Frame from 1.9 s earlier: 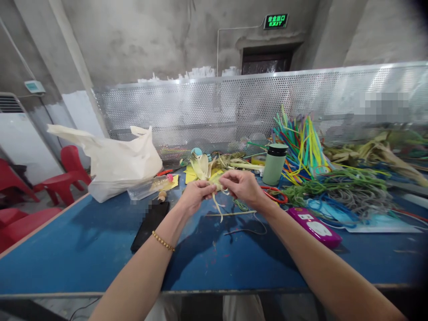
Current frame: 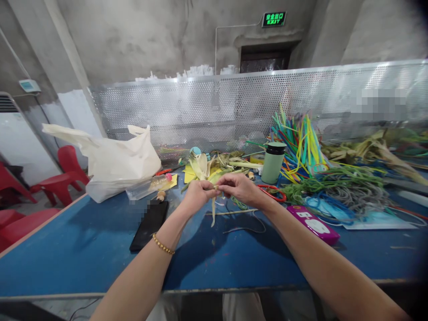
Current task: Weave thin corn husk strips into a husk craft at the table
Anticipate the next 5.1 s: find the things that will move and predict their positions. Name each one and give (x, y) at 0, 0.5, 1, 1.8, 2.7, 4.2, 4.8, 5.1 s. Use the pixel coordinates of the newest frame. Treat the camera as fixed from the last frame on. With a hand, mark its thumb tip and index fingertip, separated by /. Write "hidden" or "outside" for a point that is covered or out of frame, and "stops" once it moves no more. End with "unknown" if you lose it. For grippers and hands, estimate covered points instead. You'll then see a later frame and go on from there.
pale corn husk craft with thin strips: (215, 189) (212, 188) (206, 187) (222, 187) (222, 186) (221, 190) (221, 186) (220, 186)
right hand: (217, 188)/(217, 190) (215, 190)/(212, 188) (201, 211)/(193, 212) (221, 180)/(223, 186) (221, 181)/(227, 187) (223, 191)/(224, 192) (223, 180)/(226, 186) (221, 179)/(223, 187)

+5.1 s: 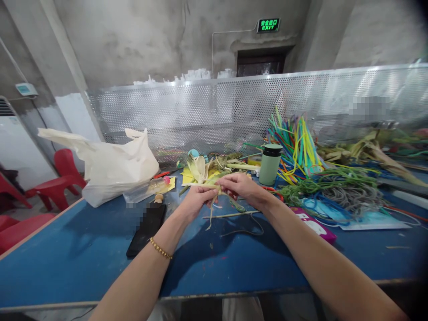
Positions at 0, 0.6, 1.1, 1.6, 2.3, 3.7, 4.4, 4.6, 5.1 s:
pale corn husk craft with thin strips: (217, 188) (217, 189) (215, 191) (215, 189) (213, 186) (209, 182) stops
left hand: (220, 192)/(220, 199) (221, 192)/(219, 200) (222, 196)/(220, 204) (222, 190)/(220, 196) (218, 189)/(215, 194) (210, 181)/(207, 180) (214, 185)/(208, 186) (212, 184)/(207, 185) (208, 182)/(207, 181)

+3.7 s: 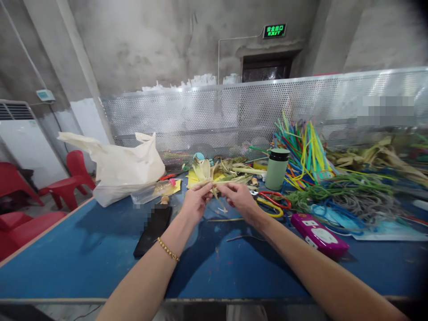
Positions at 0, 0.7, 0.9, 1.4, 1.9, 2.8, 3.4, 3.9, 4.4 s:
pale corn husk craft with thin strips: (215, 185) (218, 186) (218, 185) (218, 186) (220, 185) (219, 188) (221, 190) (222, 192) (214, 193)
left hand: (216, 185)/(213, 184) (220, 188)/(215, 189) (218, 187)/(213, 188) (214, 185)/(213, 184) (220, 186)/(216, 188) (223, 188)/(220, 192) (224, 192)/(220, 195) (226, 193)/(222, 198) (231, 205)/(222, 210)
right hand: (218, 187)/(221, 195) (221, 185)/(225, 193) (222, 184)/(226, 193) (223, 182)/(226, 193) (224, 182)/(227, 193) (221, 187)/(222, 189) (222, 186)/(222, 189) (223, 187)/(224, 190) (215, 198)/(217, 200)

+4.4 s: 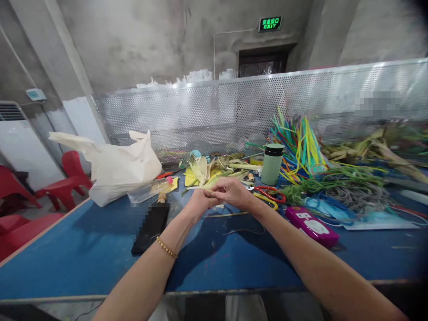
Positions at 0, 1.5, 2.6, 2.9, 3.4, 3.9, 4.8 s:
left hand: (227, 201)/(218, 205) (220, 191)/(215, 195) (220, 195)/(219, 199) (221, 197)/(220, 200) (212, 182)/(211, 184) (214, 186)/(213, 187) (215, 186)/(211, 185)
right hand: (211, 194)/(213, 196) (218, 191)/(221, 194) (221, 190)/(224, 193) (221, 189)/(224, 193) (215, 185)/(219, 195) (211, 189)/(215, 192) (213, 186)/(216, 190)

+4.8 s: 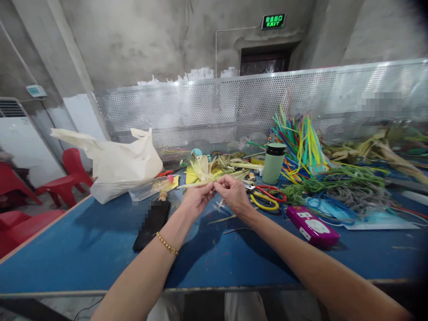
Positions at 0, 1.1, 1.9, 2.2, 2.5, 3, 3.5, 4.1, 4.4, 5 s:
left hand: (216, 185)/(213, 183) (216, 182)/(214, 181) (215, 184)/(212, 182) (217, 185)/(214, 185) (217, 184)/(213, 187) (215, 181)/(210, 187) (214, 181)/(208, 187) (219, 184)/(214, 193) stops
right hand: (214, 184)/(218, 189) (218, 178)/(221, 184) (212, 183)/(214, 193) (214, 187)/(213, 191) (213, 187)/(214, 194) (212, 189)/(212, 194) (213, 191)/(212, 197) (216, 181)/(217, 185) (215, 182)/(216, 186) (221, 175)/(222, 185)

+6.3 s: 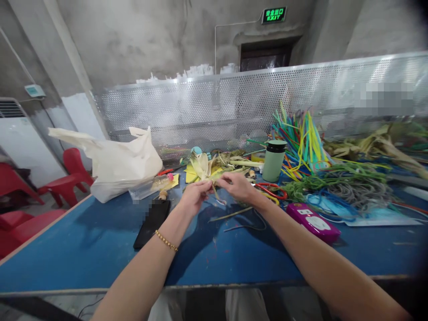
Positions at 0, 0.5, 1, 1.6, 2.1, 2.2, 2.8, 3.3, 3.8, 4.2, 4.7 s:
left hand: (215, 182)/(213, 185) (218, 186)/(215, 190) (216, 185)/(212, 188) (215, 185)/(211, 186) (217, 182)/(213, 188) (216, 182)/(213, 188) (216, 183)/(211, 188) (214, 186)/(211, 188) (215, 187)/(210, 189) (219, 185)/(211, 190) (220, 187)/(212, 194)
right hand: (217, 179)/(222, 186) (219, 188)/(222, 188) (215, 186)/(218, 187) stops

